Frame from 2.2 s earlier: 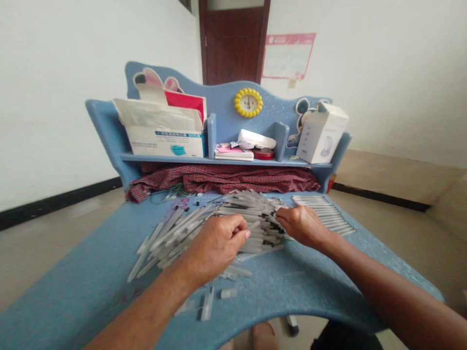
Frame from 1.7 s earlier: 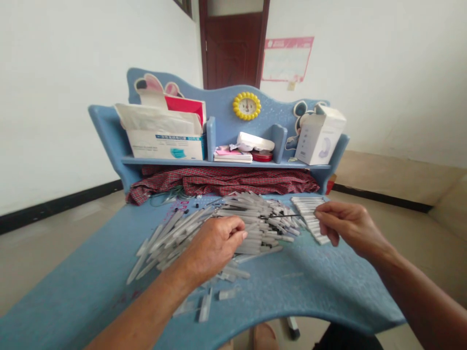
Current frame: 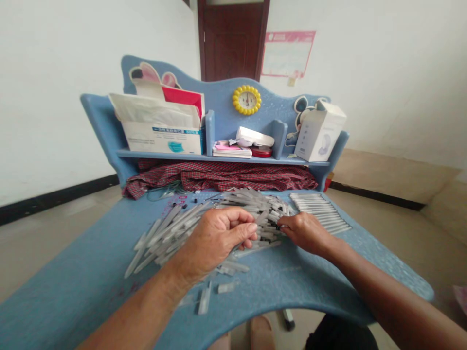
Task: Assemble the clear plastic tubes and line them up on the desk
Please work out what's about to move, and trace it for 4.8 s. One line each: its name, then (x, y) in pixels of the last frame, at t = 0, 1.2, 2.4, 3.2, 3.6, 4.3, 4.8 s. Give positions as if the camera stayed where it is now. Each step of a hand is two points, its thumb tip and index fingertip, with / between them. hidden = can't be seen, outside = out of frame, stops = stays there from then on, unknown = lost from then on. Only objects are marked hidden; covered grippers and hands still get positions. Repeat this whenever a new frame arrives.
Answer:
clear plastic pen tube: (254, 231) (263, 235) (264, 241) (265, 244) stops
left hand: (258, 228)/(257, 229) (261, 242)/(262, 248) (263, 246)/(263, 252) (263, 250)/(261, 255) stops
right hand: (284, 227)/(284, 231) (282, 229)/(285, 231) (279, 233)/(282, 235) (273, 238)/(282, 251) (273, 236)/(282, 249) (274, 236)/(281, 251) (273, 242)/(281, 253)

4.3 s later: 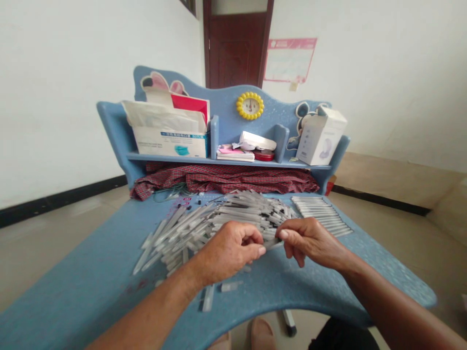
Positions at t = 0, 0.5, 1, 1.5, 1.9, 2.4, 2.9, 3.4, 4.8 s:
clear plastic pen tube: (269, 245) (268, 246) (265, 240) (260, 232) (248, 228) (244, 217) (248, 219) (249, 222) (259, 232)
clear pen cap: hidden hidden hidden hidden (290, 234) (278, 248) (263, 254) (265, 250) (259, 254)
left hand: (266, 251)/(263, 256) (265, 252)/(263, 254) (259, 247)/(261, 251) (259, 239)/(256, 245) (256, 220)/(253, 226) (250, 209)/(250, 215) (254, 214)/(254, 219) (259, 220)/(255, 219) (273, 236)/(260, 246)
right hand: (276, 236)/(283, 251) (275, 242)/(283, 253) (272, 234)/(285, 253) (283, 214)/(292, 234) (294, 238)/(291, 238) (286, 253)/(285, 261) (267, 260)/(266, 268) (265, 254)/(262, 263) (263, 273)/(251, 262)

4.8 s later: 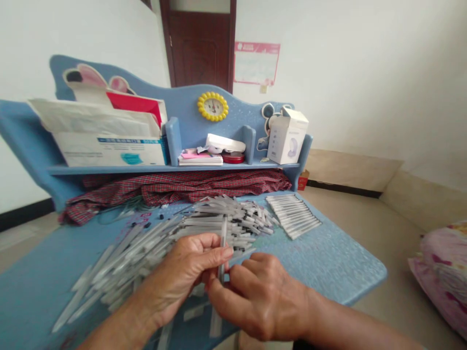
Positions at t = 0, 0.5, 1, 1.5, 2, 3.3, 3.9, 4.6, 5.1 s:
clear plastic pen tube: (223, 249) (294, 220) (292, 220) hidden hidden hidden hidden hidden hidden
black ink refill: hidden hidden hidden hidden hidden hidden (250, 223) (251, 220) (259, 221)
left hand: (238, 251)/(225, 264) (239, 250)/(233, 274) (238, 253)/(232, 276) (226, 240)/(222, 261) (214, 231)/(212, 248) (211, 239)/(220, 230) (216, 242)/(224, 235) (216, 244)/(224, 239) (215, 243)/(224, 239)
right hand: (224, 299)/(211, 287) (300, 215)/(293, 218) (297, 215)/(293, 219) (265, 226)/(270, 229) (248, 228)/(252, 233) (250, 230)/(247, 235) (258, 228)/(257, 225) (274, 214)/(278, 218) (290, 211)/(296, 220)

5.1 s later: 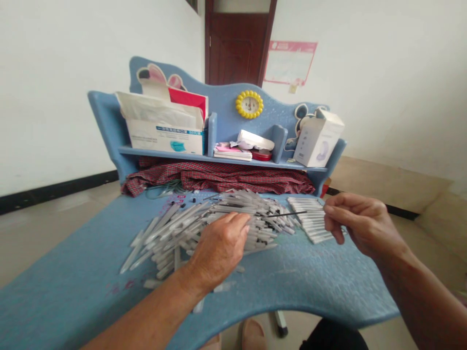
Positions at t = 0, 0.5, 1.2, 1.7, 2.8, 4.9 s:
clear plastic pen tube: (248, 223) (256, 228) (260, 225) (258, 227) (257, 230) (259, 240)
black ink refill: (289, 214) (286, 218) (268, 219) hidden hidden hidden
small black end plug: hidden hidden hidden hidden (275, 228) (270, 236)
left hand: (245, 227)/(252, 225) (252, 235)/(260, 234) (257, 234)/(266, 231) (257, 236)/(265, 236) (257, 239)/(263, 239) unknown
right hand: (323, 208)/(327, 218) (315, 207)/(317, 216) (276, 225)/(270, 223) (278, 228)/(276, 231) (281, 233)/(280, 233) (273, 240)/(271, 247)

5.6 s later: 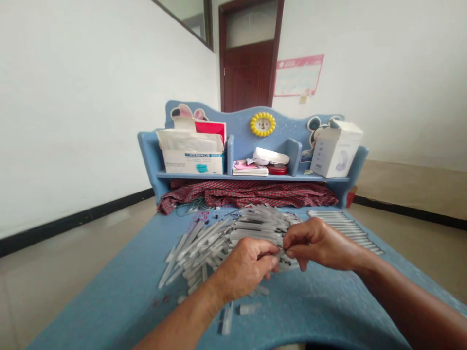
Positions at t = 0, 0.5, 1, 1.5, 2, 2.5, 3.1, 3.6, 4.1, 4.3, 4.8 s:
clear plastic pen tube: (277, 253) (268, 241) (273, 239) (274, 239) (274, 242) (273, 240) (271, 242) (267, 253) (278, 247) (280, 249) (276, 239)
small black end plug: (283, 249) (281, 242) (280, 235) hidden hidden hidden hidden hidden hidden hidden hidden
left hand: (277, 263)/(286, 270) (265, 252)/(272, 263) (270, 245)/(274, 242) (272, 247)/(278, 242) (271, 247)/(277, 243) (271, 247)/(276, 241) (266, 250)/(268, 252) (272, 251)/(272, 258) (281, 258)/(274, 254) (282, 260)/(276, 256) (264, 290)/(254, 294)
right hand: (289, 256)/(289, 259) (274, 242)/(283, 249) (280, 242)/(283, 245) (282, 238)/(292, 250) (280, 241)/(287, 248) (278, 237)/(291, 253) (279, 231)/(292, 247) (280, 228)/(295, 247) (286, 248)/(280, 239) (290, 256)/(283, 248) (293, 233)/(296, 237)

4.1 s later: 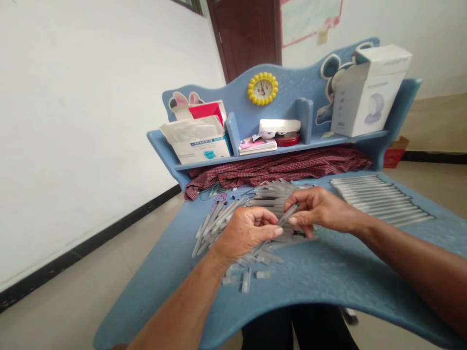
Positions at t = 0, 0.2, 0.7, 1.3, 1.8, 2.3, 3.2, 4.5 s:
clear plastic pen tube: (282, 222) (284, 223) (280, 214) (279, 213) (280, 192) (276, 197) (271, 203) (375, 191)
clear pen cap: hidden hidden hidden (260, 238) (255, 199) (255, 203) (255, 204) hidden
left hand: (284, 232)/(279, 228) (285, 234)/(280, 230) (269, 260)/(260, 263) (262, 248)/(260, 250) (259, 202)/(256, 200) (257, 205)/(255, 204) (257, 202)/(252, 205) (265, 202)/(264, 208)
right hand: (288, 222)/(286, 214) (293, 230)/(288, 222) (298, 207)/(303, 210) (301, 202)/(306, 206) (303, 186)/(308, 192) (298, 190)/(304, 197) (286, 203)/(290, 212) (384, 195)/(376, 199)

